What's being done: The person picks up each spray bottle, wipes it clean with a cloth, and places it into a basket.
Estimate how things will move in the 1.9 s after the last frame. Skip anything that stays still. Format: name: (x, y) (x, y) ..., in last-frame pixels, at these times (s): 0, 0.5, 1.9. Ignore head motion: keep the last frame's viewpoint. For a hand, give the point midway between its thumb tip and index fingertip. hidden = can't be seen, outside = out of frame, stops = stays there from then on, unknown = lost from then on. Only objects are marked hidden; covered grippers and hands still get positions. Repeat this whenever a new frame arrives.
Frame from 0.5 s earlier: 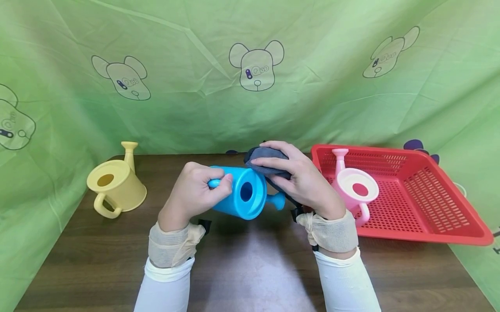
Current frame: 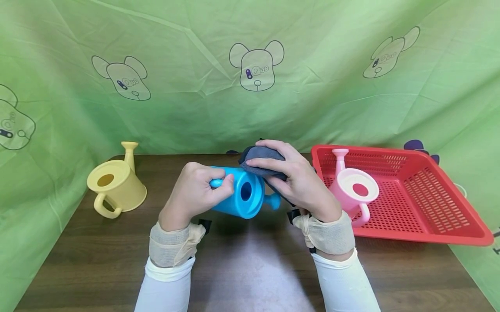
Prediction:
blue watering can: (236, 192) (236, 188) (209, 145)
left hand: (221, 186) (218, 182) (174, 155)
right hand: (261, 172) (263, 167) (266, 148)

